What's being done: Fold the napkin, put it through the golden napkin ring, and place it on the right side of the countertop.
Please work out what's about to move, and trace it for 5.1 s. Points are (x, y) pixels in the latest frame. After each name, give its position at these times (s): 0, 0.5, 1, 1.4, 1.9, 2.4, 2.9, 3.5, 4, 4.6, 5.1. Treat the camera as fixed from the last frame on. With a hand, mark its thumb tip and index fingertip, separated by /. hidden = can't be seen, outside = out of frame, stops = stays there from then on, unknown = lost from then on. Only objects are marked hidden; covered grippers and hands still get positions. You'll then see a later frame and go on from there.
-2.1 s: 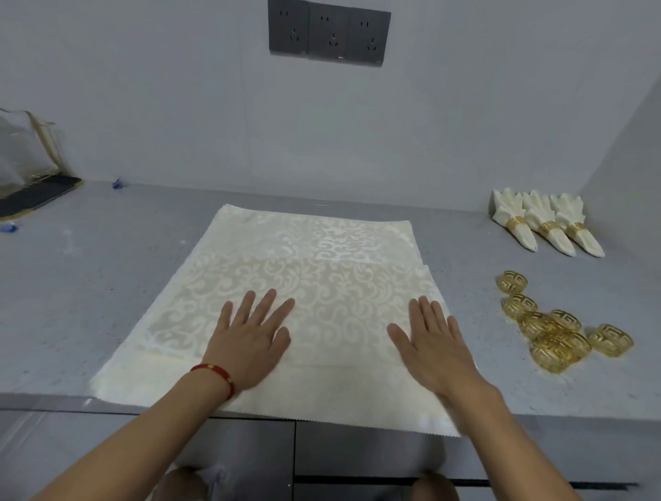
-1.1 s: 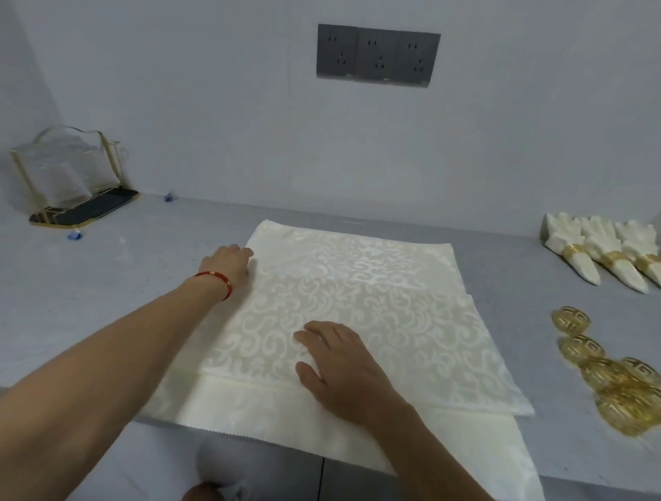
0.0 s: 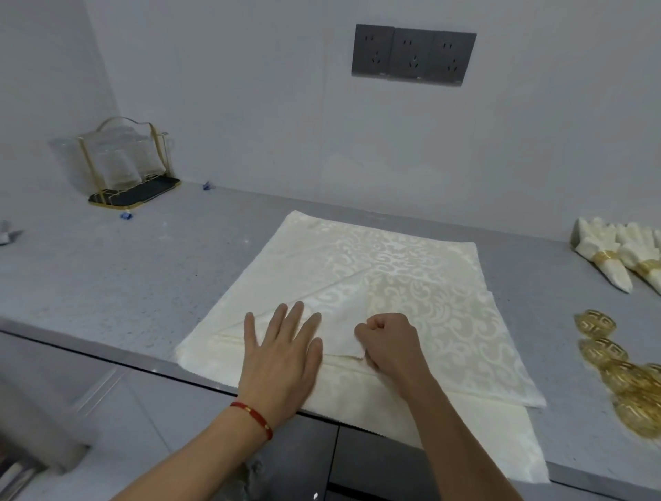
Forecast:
cream patterned cloth napkin: (387, 325) (389, 329) (389, 330) (393, 331) (385, 328) (374, 332) (375, 336) (376, 336) (370, 322) (356, 312) (352, 313)
left hand: (313, 340)/(313, 321) (309, 341)/(307, 325) (312, 347)/(309, 313) (334, 312)/(340, 304) (349, 320)/(344, 311) (349, 321)/(343, 310) (353, 321)/(348, 316) (370, 347)/(374, 328) (370, 351)/(377, 330) (367, 359)/(382, 335) (372, 353)/(380, 340)
right hand: (363, 335)/(375, 341) (361, 335)/(369, 319) (327, 304)/(333, 279) (340, 309)/(340, 281) (472, 299)/(472, 292) (397, 340)/(398, 344) (383, 383)/(381, 359) (469, 360)/(472, 342) (497, 300)/(469, 296) (389, 284)/(390, 291) (391, 281)/(391, 291)

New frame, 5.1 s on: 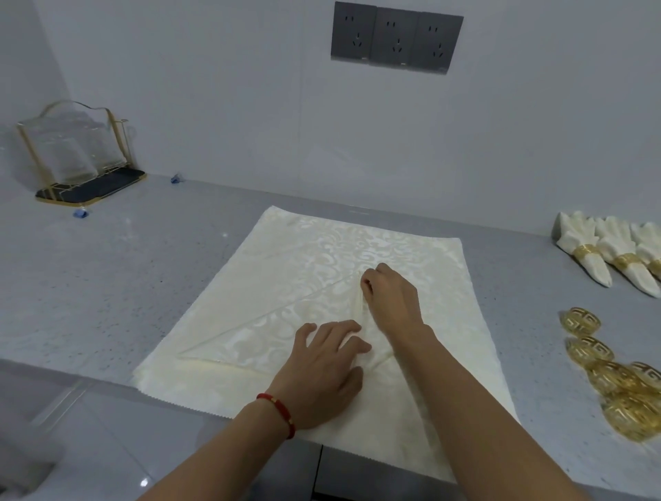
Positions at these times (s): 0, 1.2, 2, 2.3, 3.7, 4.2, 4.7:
cream patterned cloth napkin: (336, 320) (340, 330) (355, 322) (359, 319) (404, 333) (406, 336) (410, 334)
left hand: (357, 365)/(365, 348) (263, 335)/(281, 308) (329, 275)/(319, 284) (329, 287)/(319, 297) (337, 334)/(355, 319) (338, 326)/(351, 320) (342, 324)/(352, 324)
right hand: (376, 282)/(376, 294) (343, 359)/(361, 319) (359, 368)/(361, 323) (359, 363)/(366, 317) (463, 312)/(466, 326) (462, 335)/(460, 334) (468, 338)/(463, 340)

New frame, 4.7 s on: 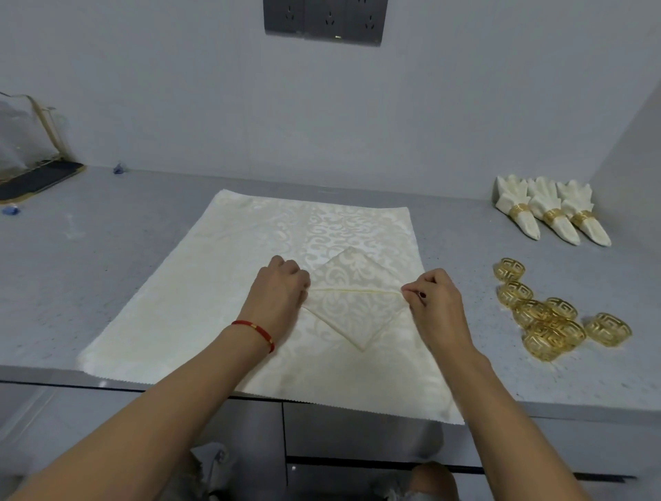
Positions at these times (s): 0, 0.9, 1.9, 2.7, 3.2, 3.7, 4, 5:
cream patterned cloth napkin: (355, 294) (359, 294) (353, 286) (346, 285) (348, 291) (357, 297) (361, 296) (346, 309)
left hand: (294, 293)/(303, 292) (292, 295)/(312, 298) (302, 284)/(315, 290) (302, 283)/(304, 276) (312, 280)/(308, 291) (323, 278)/(307, 291) (328, 291)/(319, 280) (313, 313)/(321, 303)
right hand: (410, 294)/(407, 296) (376, 338)/(391, 330) (389, 298)/(392, 287) (362, 256)/(362, 258) (363, 260)/(368, 254) (369, 288)/(371, 297) (359, 296)/(355, 271) (388, 292)/(371, 300)

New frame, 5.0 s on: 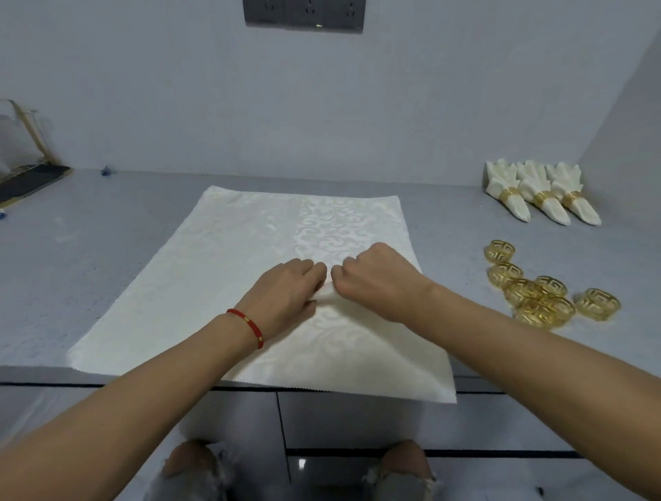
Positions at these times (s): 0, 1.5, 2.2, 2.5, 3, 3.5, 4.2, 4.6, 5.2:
cream patterned cloth napkin: (336, 294) (357, 300) (258, 237) (246, 239) (288, 250) (323, 274) (329, 299) (329, 296) (375, 251)
golden napkin ring: (504, 275) hidden (316, 308) (323, 298) (314, 286) (327, 298) (329, 303) (329, 303) (381, 269)
left hand: (304, 300)/(311, 289) (334, 296)/(322, 299) (282, 251)/(284, 242) (268, 258)/(268, 250) (294, 280)/(307, 257) (312, 262)/(307, 271) (300, 270)/(293, 256) (294, 249)/(292, 245) (341, 213)/(331, 199)
right hand: (377, 275)/(360, 284) (508, 287)/(506, 278) (304, 316)/(330, 295) (311, 306)/(335, 282) (304, 294)/(325, 280) (311, 306)/(339, 290) (358, 269)/(354, 256) (361, 257)/(368, 239) (371, 271)/(400, 250)

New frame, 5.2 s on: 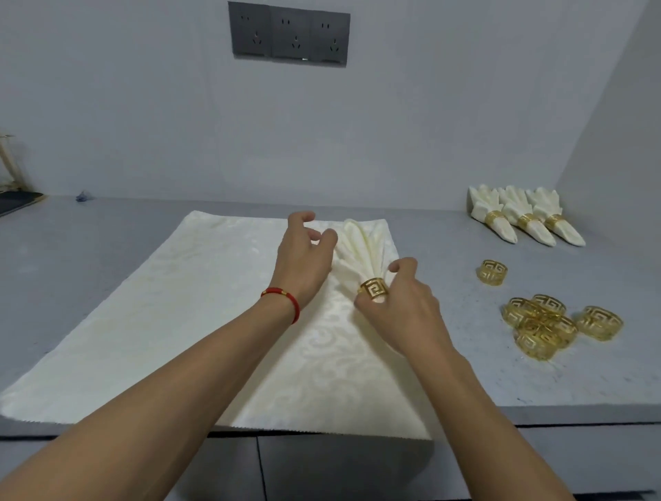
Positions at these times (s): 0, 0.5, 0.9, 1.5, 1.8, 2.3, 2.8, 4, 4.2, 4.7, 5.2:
cream patterned cloth napkin: (366, 269) (449, 216) (455, 203) (459, 212) stops
golden napkin ring: (373, 289) (450, 232) (460, 216) stops
cream patterned cloth napkin: (248, 294) (248, 294) (248, 294) (248, 294) (248, 294) (279, 287) (276, 289) (289, 287) (293, 292) (287, 296) (285, 293)
left hand: (329, 230)/(318, 216) (391, 263)/(387, 254) (394, 258)/(391, 252) (376, 255)/(379, 249) (357, 264)/(381, 264) (290, 435)/(296, 389) (254, 350)/(247, 350) (155, 245)/(147, 260) (177, 248)/(155, 255) stops
right hand: (362, 291)/(392, 269) (453, 234)/(476, 222) (469, 222)/(482, 214) (408, 218)/(410, 216) (353, 335)/(362, 339) (315, 429)/(326, 396) (341, 349)/(353, 345) (396, 247)/(403, 260) (386, 254)/(404, 262) (391, 255)/(404, 267) (390, 255)/(398, 263)

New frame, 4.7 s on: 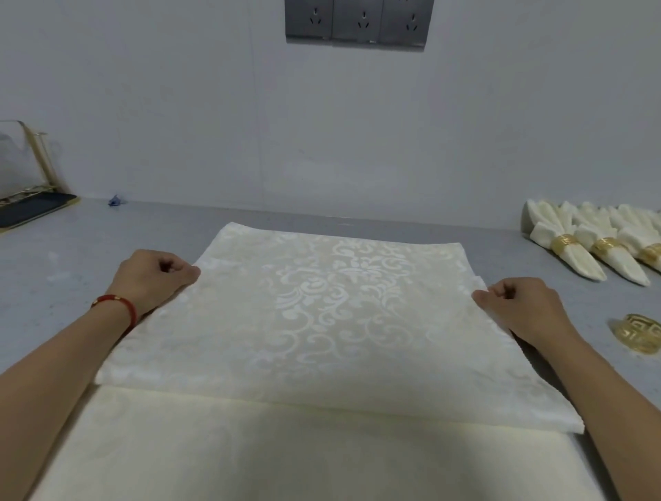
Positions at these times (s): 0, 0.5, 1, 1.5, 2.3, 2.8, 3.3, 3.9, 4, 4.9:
cream patterned cloth napkin: (336, 336) (335, 337) (338, 342) (338, 342) (338, 342) (347, 330) (355, 357) (355, 363) (358, 362) (360, 358)
left hand: (199, 270)/(186, 284) (204, 269)/(185, 283) (197, 249)/(190, 257) (304, 355)/(309, 315) (215, 323)/(223, 303) (212, 268)/(221, 260) (248, 308)/(258, 301) (259, 360)/(267, 321) (257, 366)/(263, 323) (262, 366)/(262, 325)
right hand: (479, 297)/(496, 315) (477, 296)/(488, 309) (467, 291)/(469, 289) (420, 365)/(444, 325) (256, 351)/(247, 323) (254, 351)/(244, 319) (295, 289)/(283, 271) (303, 323)/(300, 334) (306, 325)/(304, 335) (279, 314)/(294, 283)

